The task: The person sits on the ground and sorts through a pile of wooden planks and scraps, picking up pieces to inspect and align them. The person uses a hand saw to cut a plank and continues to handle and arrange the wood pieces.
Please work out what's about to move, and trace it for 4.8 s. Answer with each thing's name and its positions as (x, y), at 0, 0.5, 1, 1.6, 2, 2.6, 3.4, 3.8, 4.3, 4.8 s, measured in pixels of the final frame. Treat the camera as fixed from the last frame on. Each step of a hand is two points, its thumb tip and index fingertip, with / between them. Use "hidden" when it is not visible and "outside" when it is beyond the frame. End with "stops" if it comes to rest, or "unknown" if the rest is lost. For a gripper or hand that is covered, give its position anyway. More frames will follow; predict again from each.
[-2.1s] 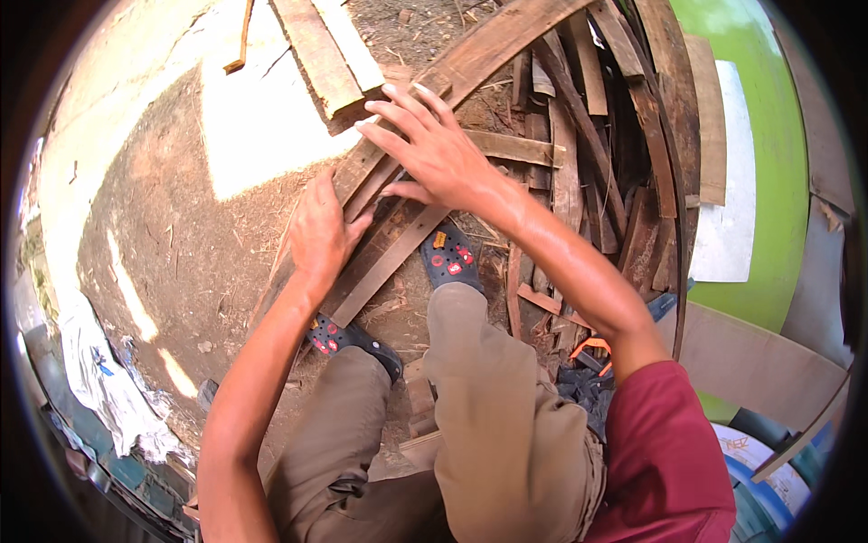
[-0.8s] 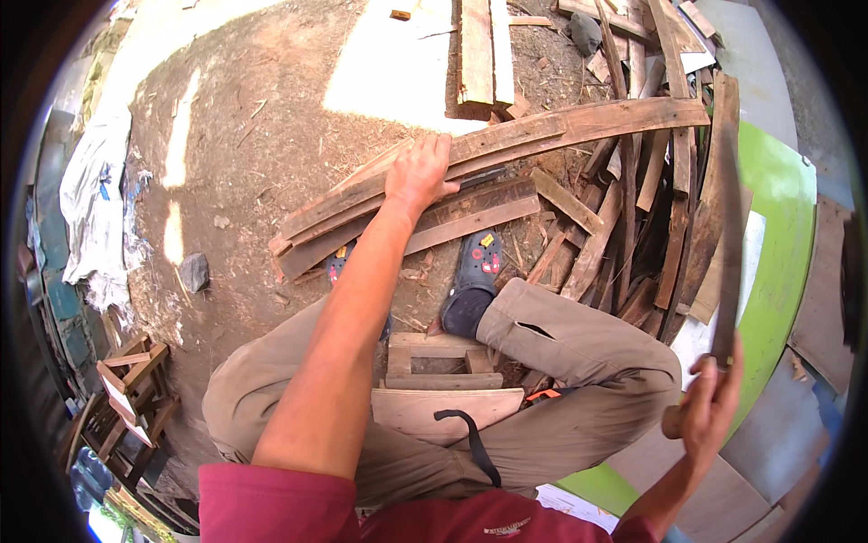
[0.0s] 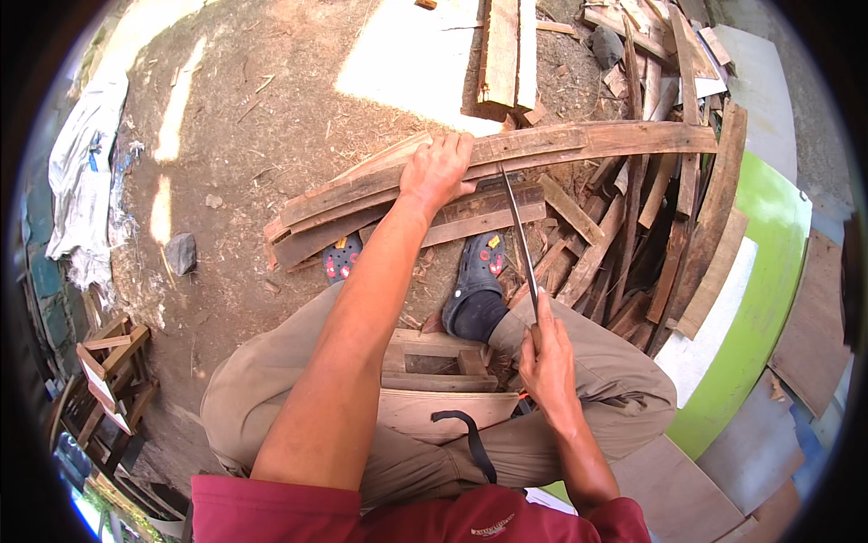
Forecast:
long wide wooden plank: (491, 156) (491, 156) (491, 156) (491, 157) (492, 156) (492, 157) (490, 156) (489, 154) (492, 153) (522, 142)
thin narrow wooden strip: (429, 163) (429, 163) (430, 162) (430, 162) (430, 162) (430, 162) (428, 163) (427, 162) (429, 161) (441, 146)
machete with wooden handle: (525, 258) (529, 256) (529, 254) (532, 255) (533, 251) (531, 252) (531, 251) (529, 248) (601, 266) (626, 256)
right hand: (532, 338)/(547, 291) (535, 336)/(551, 287) (537, 334)/(552, 286) (543, 334)/(552, 285) (544, 331)/(552, 286) (541, 333)/(549, 285) (540, 331)/(546, 283) (540, 330)/(546, 284) (604, 355)/(622, 302) (598, 288)/(626, 274)

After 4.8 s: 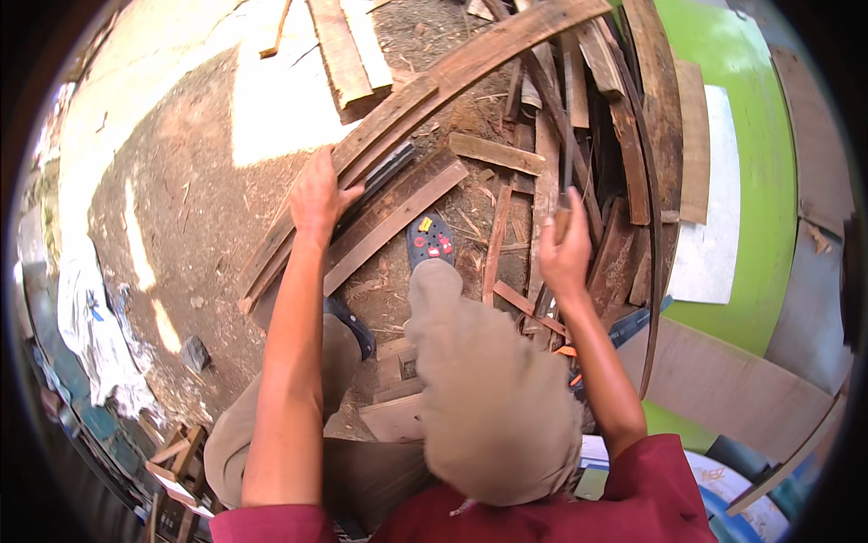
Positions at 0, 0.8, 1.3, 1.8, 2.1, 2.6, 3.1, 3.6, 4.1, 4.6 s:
long wide wooden plank: (400, 119) (374, 121) (383, 101) (386, 99) (383, 108) (380, 130) (372, 141) stops
thin narrow wooden strip: (332, 168) (308, 150) (314, 138) (323, 130) (318, 139) (317, 165) (311, 172) (275, 156) stops
machete with wooden handle: (567, 170) (500, 205) stops
hand saw with orange handle: (613, 335) (600, 333) (595, 339) (587, 387) (569, 406) (556, 274) (488, 229) (440, 212) (432, 213) (430, 214)
left hand: (356, 184)/(325, 147) (345, 180)/(313, 147) (337, 177)/(311, 145) (334, 174)/(311, 142) (338, 178)/(314, 143) (369, 176)/(323, 152) (351, 146)/(317, 151) (370, 151)/(350, 139) (368, 159)/(348, 138) (372, 158)/(351, 137)
right hand: (550, 219)/(575, 188) (571, 343)/(587, 352) (576, 361)/(576, 361) (577, 430)/(571, 430) (587, 465)/(582, 461) (579, 361)/(585, 348) (518, 313)/(526, 297) (467, 285)/(479, 266) (457, 291)/(470, 274) (454, 289)/(467, 271)

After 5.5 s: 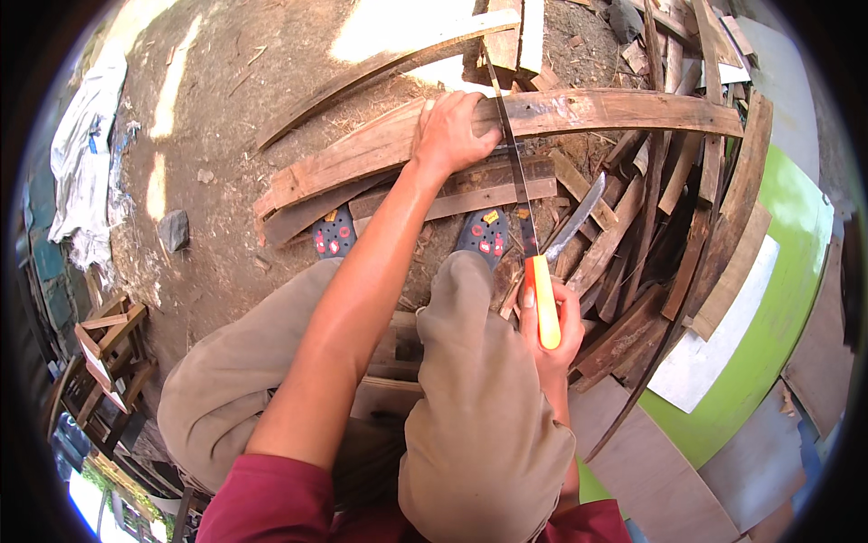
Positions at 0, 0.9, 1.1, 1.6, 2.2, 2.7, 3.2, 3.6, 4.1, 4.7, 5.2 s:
hand saw with orange handle: (523, 210) (527, 209) (520, 178) (520, 193) (676, 139) (692, 209) (516, 213) (524, 200) (536, 199) (530, 155) (525, 149)
left hand: (488, 127)/(477, 94) (492, 130)/(479, 96) (493, 130)/(479, 96) (497, 132)/(479, 97) (485, 104)/(475, 104) (465, 90)/(455, 109) (467, 93)/(454, 113) (470, 93)/(459, 112) stops
right hand: (526, 292)/(542, 284) (527, 288)/(542, 277) (524, 264)/(539, 250) (528, 284)/(541, 275) (660, 276)/(663, 267) (701, 343)/(688, 359) (508, 324)/(513, 326) (526, 309)/(526, 309) (535, 301)/(535, 310) (537, 261)/(538, 279) (535, 264)/(535, 271)

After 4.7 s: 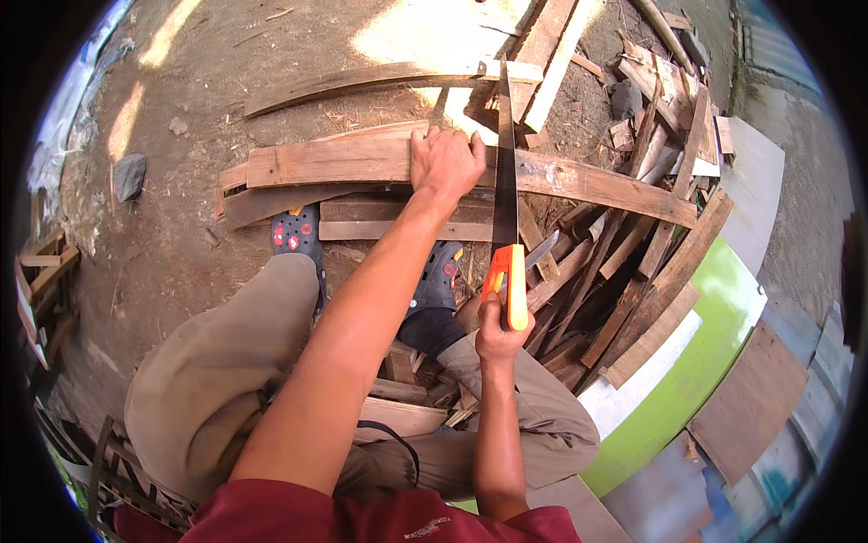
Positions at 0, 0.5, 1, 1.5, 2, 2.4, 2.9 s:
hand saw with orange handle: (506, 206) (503, 200) (497, 193) (496, 211) (494, 209) (499, 180) (499, 168)
right hand: (487, 302)/(485, 318) (486, 305)/(485, 311) (478, 293)/(477, 295) (476, 313)/(476, 314) (475, 313)/(475, 310) (479, 284)/(480, 286) (483, 264)/(482, 264)

